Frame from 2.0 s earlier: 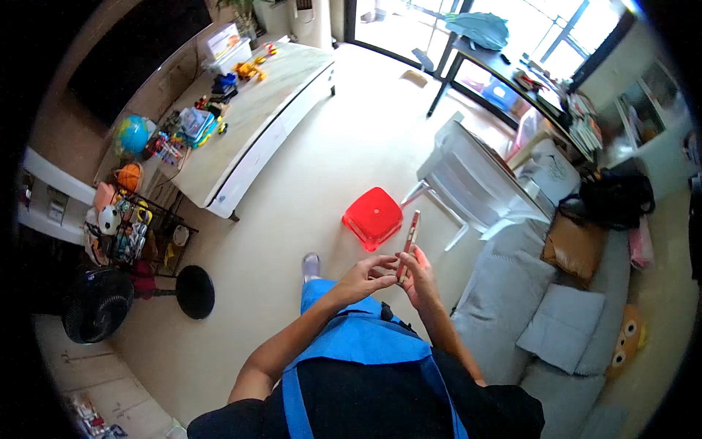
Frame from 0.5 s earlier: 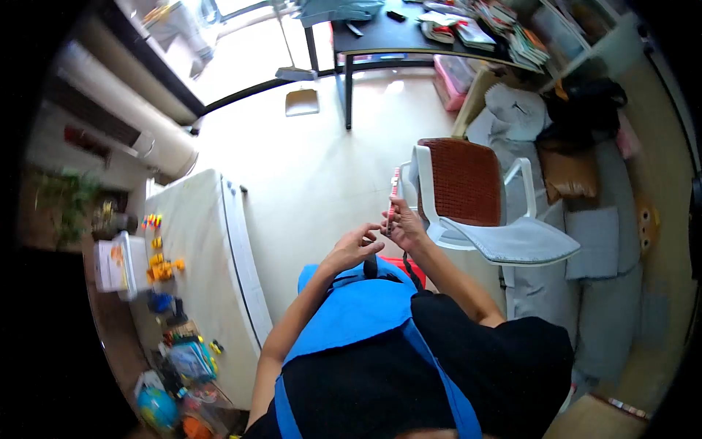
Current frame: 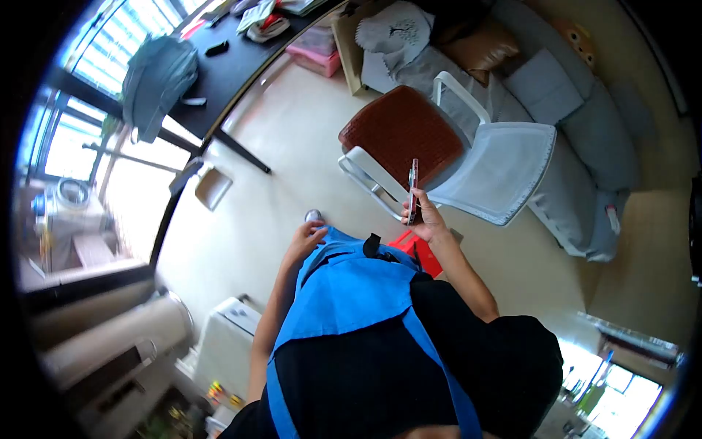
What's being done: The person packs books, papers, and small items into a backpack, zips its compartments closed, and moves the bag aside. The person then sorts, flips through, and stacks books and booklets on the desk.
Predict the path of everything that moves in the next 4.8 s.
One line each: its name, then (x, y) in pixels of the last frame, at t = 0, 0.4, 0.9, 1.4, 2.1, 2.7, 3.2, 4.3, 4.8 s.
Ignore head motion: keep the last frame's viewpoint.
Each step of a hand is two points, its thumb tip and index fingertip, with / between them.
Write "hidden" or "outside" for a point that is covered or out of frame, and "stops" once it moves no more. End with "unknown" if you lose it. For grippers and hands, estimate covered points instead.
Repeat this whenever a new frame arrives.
smartphone: (412, 191) (366, 151) (363, 79) (363, 38) (421, 31) (442, 35) (405, 4) hidden hidden
light blue backpack: (157, 83) (157, 83) (157, 83) (157, 83) (157, 83) (157, 83) (157, 83) (164, 76) (156, 59)
left hand: (326, 231)/(325, 226) (277, 184)/(279, 185) (255, 131)/(257, 136) (257, 76)/(260, 79) (305, 40)/(305, 45) (325, 34)/(322, 40) (303, 32)/(302, 38) (153, 57)/(141, 63) (165, 22)/(156, 24)
right hand: (413, 188)/(411, 200) (374, 158)/(372, 173) (366, 94)/(372, 104) (366, 54)/(368, 64) (414, 46)/(418, 54) (430, 47)/(440, 55) (351, 18)/(355, 21) (311, 16)/(314, 19) (222, 33)/(215, 32)

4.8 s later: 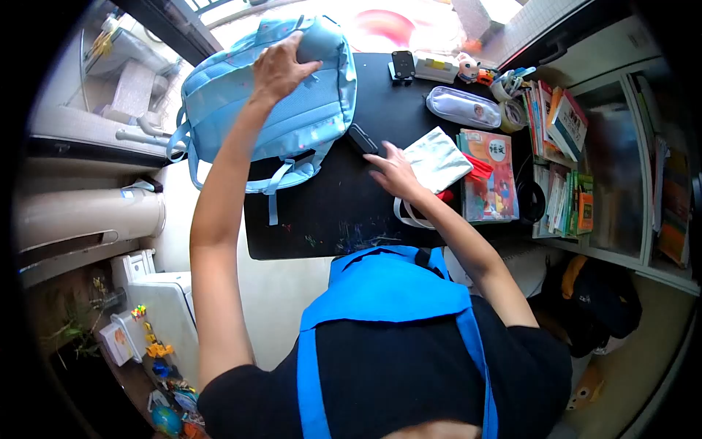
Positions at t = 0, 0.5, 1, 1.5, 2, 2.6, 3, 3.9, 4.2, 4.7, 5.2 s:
light blue backpack: (269, 97) (282, 116) (336, 153) (349, 174) (346, 175) (335, 166) (343, 162) (343, 158) (343, 158) (343, 158) (330, 166)
small black stapler: (363, 140) (442, 160) (508, 184) (500, 185) (501, 185) (499, 179) (524, 169) (530, 174) hidden hidden hidden
stack of textbooks with pink cover: (488, 176) (488, 176) (488, 176) (488, 176) (488, 176) (488, 176) (488, 176) (496, 171) (519, 161) (502, 173) (493, 197)
left hand: (319, 63)/(304, 45) (415, 132)/(407, 116) (456, 182)/(455, 172) (316, 236)/(318, 205) (332, 122)/(303, 116) (313, 127)/(307, 114) (383, 196)/(385, 170) (504, 194)/(496, 179) (518, 195)/(508, 176) (411, 214)/(399, 187) (310, 241)/(313, 210)
right hand: (373, 172)/(369, 155) (390, 167)/(382, 149) (504, 196)/(513, 184) (499, 193)/(507, 176) (502, 189)/(513, 173) (494, 190)/(512, 174) (526, 177)/(536, 161) (505, 163)/(515, 159) (546, 170)/(529, 164) (531, 192)/(526, 170) (530, 218)/(518, 203)

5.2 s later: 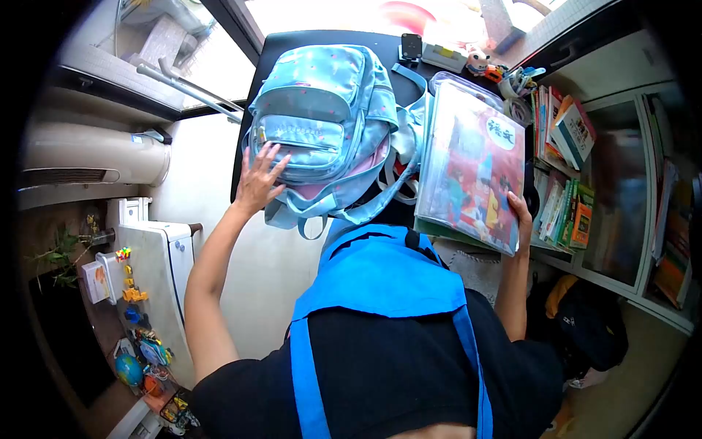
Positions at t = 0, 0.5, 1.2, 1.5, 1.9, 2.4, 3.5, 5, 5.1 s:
light blue backpack: (318, 123) (319, 121) (316, 127) (315, 125) (318, 111) (314, 100) (353, 121) (623, 208) (623, 208)
stack of textbooks with pink cover: (474, 170) (454, 180) (429, 195) (396, 216) (349, 228) (340, 219) (460, 202) (565, 237) (565, 237)
left hand: (283, 189)/(290, 156) (285, 45)/(277, 29) (283, 35)/(270, 38) (316, 109)/(323, 100) (316, 146)/(324, 133) (311, 88)/(317, 78) (310, 117)/(312, 109) (670, 218)/(663, 208) (670, 219)/(664, 209)
right hand: (511, 195)/(500, 179) (499, 212)/(489, 191) (474, 210)/(459, 192) (438, 220)/(420, 211) (388, 223)/(371, 220) (384, 216)/(366, 203) (487, 239)/(491, 204) (658, 263)/(661, 265) (658, 264)/(661, 265)

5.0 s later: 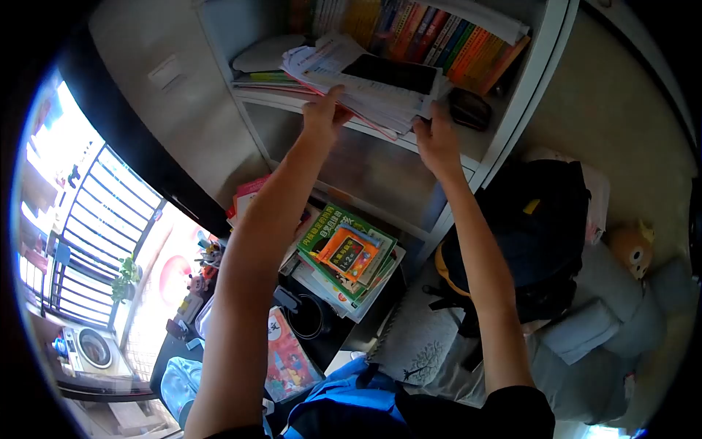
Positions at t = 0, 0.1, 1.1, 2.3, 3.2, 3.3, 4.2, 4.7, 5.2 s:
stack of papers with green booklet: (367, 82) (369, 82) (358, 80) (335, 107) (349, 98) (347, 96) (350, 103) stops
left hand: (345, 85)/(339, 94) (349, 83)/(341, 92) (338, 69)/(324, 69) (302, 118)/(318, 113) (326, 113)/(314, 108) (338, 100)/(317, 98) (328, 92)/(319, 102) (330, 99)/(322, 104) (331, 101)/(319, 101)
right hand: (418, 121)/(431, 103) (421, 119)/(431, 103) (437, 104)/(433, 103) (403, 91)/(379, 71) (373, 76)/(377, 68) (372, 74)/(375, 69) (364, 84)/(366, 74) (362, 71)/(364, 75) (392, 78)/(407, 83)

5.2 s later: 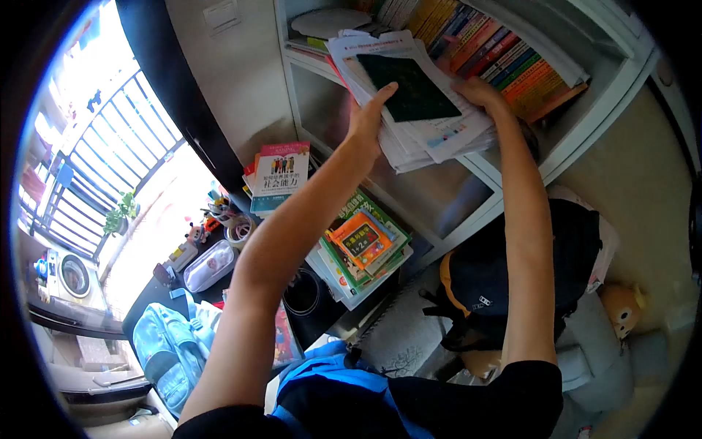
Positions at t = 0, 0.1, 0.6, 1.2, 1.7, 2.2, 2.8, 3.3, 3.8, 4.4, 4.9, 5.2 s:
stack of papers with green booklet: (409, 97) (407, 99) (289, 261) (236, 376) (215, 397) (210, 401) (231, 361) (234, 352) (228, 359) (225, 358) (228, 359) (232, 353)
left hand: (397, 86)/(380, 83) (392, 94)/(371, 88) (246, 294)/(264, 268) (168, 375)/(184, 351) (149, 387)/(145, 364) (193, 415)/(182, 390) (213, 369)/(209, 351) (222, 363)/(210, 354) (202, 325)/(200, 322) (201, 326)/(201, 323) (202, 331)/(200, 329) (190, 336)/(176, 328)
right hand: (452, 82)/(462, 91) (449, 83)/(461, 91) (364, 195)/(340, 202) (254, 344)/(255, 337) (227, 372)/(227, 360) (167, 371)/(165, 330) (204, 312)/(200, 307) (212, 306)/(210, 304) (210, 320)/(204, 315) (205, 321)/(202, 316) (222, 321)/(223, 303) (240, 306)/(241, 307)

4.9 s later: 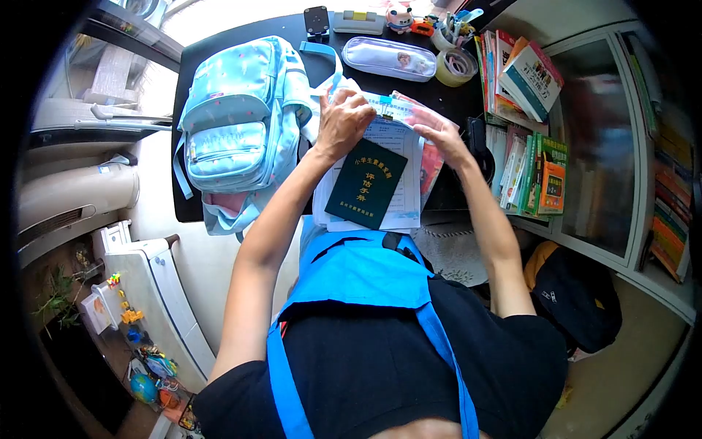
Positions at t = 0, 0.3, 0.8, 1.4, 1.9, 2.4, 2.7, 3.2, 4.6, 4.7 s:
left hand: (374, 116)/(374, 112) (352, 109)/(343, 85) (345, 177)/(313, 159) (342, 186)/(313, 172) (354, 150)/(342, 125) (379, 132)/(386, 117) (378, 129)/(377, 121) (381, 107)/(385, 111) (377, 112)/(381, 92) (370, 105)/(376, 93)
right hand: (416, 128)/(413, 108) (419, 126)/(416, 126) (423, 135)/(429, 129) (416, 163)/(423, 149) (394, 110)/(396, 104) (395, 135)/(397, 129) (393, 126)/(394, 120) (392, 116)/(390, 111) (398, 108)/(396, 109) (395, 108)/(391, 107)

